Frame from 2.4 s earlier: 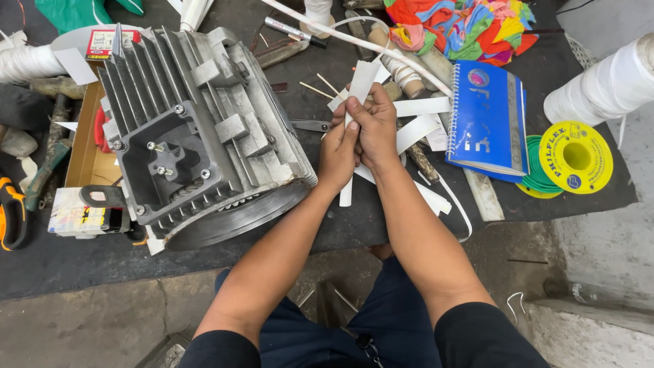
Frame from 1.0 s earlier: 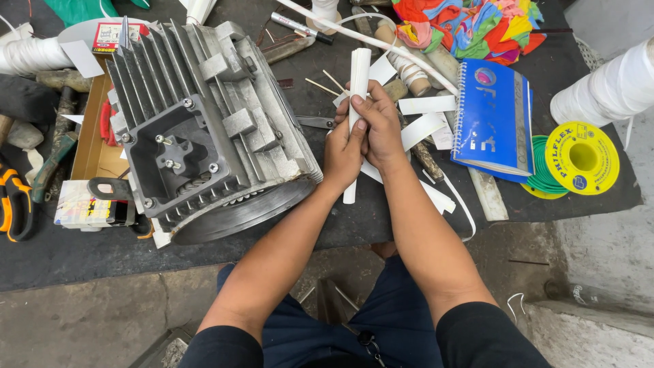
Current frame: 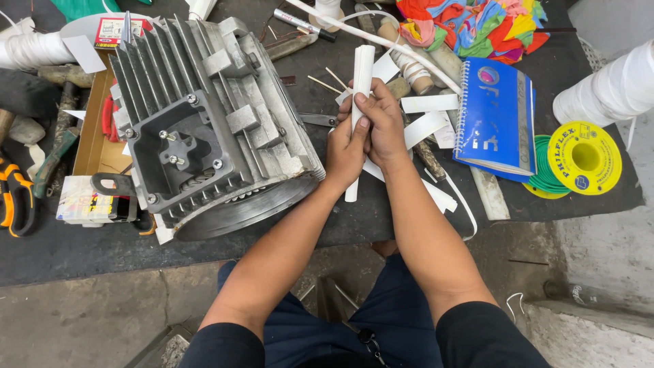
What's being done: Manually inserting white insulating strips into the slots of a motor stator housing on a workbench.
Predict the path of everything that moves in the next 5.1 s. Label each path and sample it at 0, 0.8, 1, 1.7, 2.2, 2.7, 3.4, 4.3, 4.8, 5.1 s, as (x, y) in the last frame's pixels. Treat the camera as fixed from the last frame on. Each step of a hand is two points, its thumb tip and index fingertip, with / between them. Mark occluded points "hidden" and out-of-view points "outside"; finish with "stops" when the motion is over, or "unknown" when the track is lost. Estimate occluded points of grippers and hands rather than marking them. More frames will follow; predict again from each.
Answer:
bundle of white insulating strips: (358, 123) (358, 123) (358, 123) (358, 123) (358, 122) (357, 122) (358, 122) (360, 123) (357, 120) (378, 101)
left hand: (361, 110)/(366, 134) (362, 109)/(368, 132) (362, 110)/(368, 133) (362, 112)/(369, 134) (365, 119)/(374, 124) (365, 118)/(375, 122) (365, 119)/(374, 123) (361, 118)/(369, 120) (362, 118)/(372, 119) (364, 150)/(368, 139)
right hand: (359, 95)/(353, 87) (359, 96)/(353, 88) (359, 97)/(353, 88) (360, 96)/(353, 88) (359, 96)/(353, 86) (358, 96)/(354, 87) (358, 95)/(353, 86) (356, 97)/(356, 91) (359, 95)/(355, 92) (379, 111)/(382, 106)

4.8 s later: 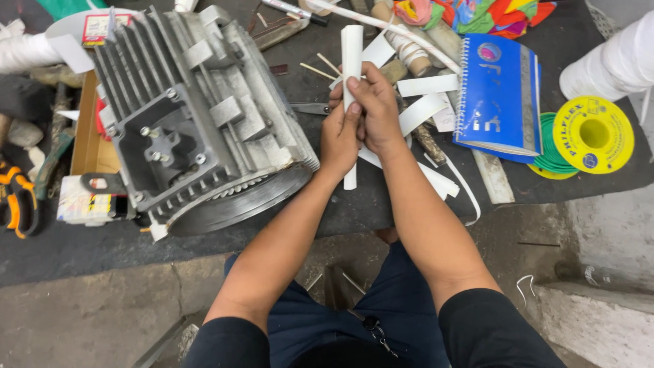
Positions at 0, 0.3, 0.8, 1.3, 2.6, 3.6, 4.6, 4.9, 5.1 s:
bundle of white insulating strips: (350, 106) (370, 85) (358, 133) (327, 220) (300, 218) stops
left hand: (355, 104)/(365, 105) (356, 138)/(361, 126) (336, 231)/(314, 192) (272, 239)/(268, 230) (245, 259)/(227, 254) (324, 241)/(305, 203) (315, 228)/(314, 219) (314, 226)/(312, 224) (315, 229)/(314, 225)
right hand: (348, 80)/(345, 77) (367, 97)/(371, 91) (355, 169)/(353, 156) (321, 235)/(320, 232) (376, 176)/(377, 163) (381, 216)/(375, 223) (324, 216)/(323, 215) (319, 219)/(320, 214) (323, 217)/(325, 216)

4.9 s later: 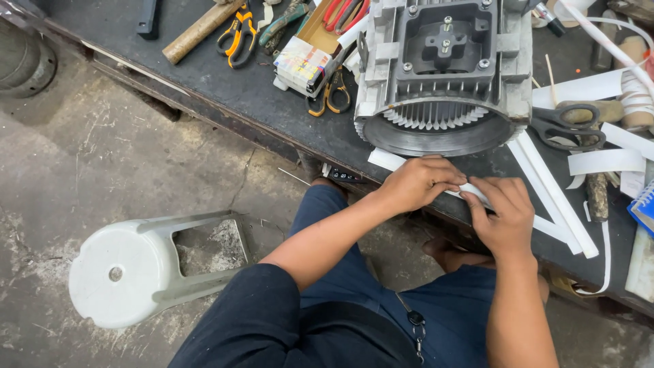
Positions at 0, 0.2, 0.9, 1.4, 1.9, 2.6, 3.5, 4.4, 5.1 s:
single white insulating strip: (508, 212) (511, 211) (523, 212) (524, 210) (510, 202) (503, 198) (498, 198) (509, 197) (509, 197)
left hand: (463, 188)/(461, 186) (464, 191)/(464, 187) (472, 198)/(480, 182) (487, 196)/(484, 188) (475, 188)/(479, 183) (471, 186)/(483, 182) (504, 211)/(511, 191) (526, 204)/(522, 207) (524, 205)/(523, 201)
right hand: (464, 188)/(470, 183) (468, 188)/(470, 189) (485, 193)/(487, 190) (486, 192)/(489, 186) (489, 197)/(500, 185) (535, 209)/(532, 209) (535, 212)/(537, 212) (546, 211)/(540, 214) (548, 216)/(554, 212)

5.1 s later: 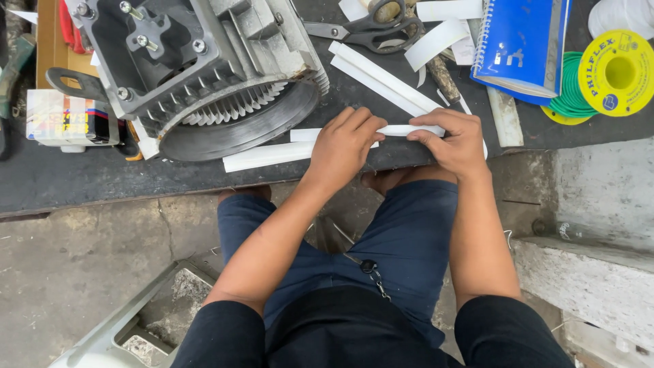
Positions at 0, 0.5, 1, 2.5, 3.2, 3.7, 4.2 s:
left hand: (383, 133)/(380, 130) (395, 139)/(396, 125) (391, 134)/(385, 134) stops

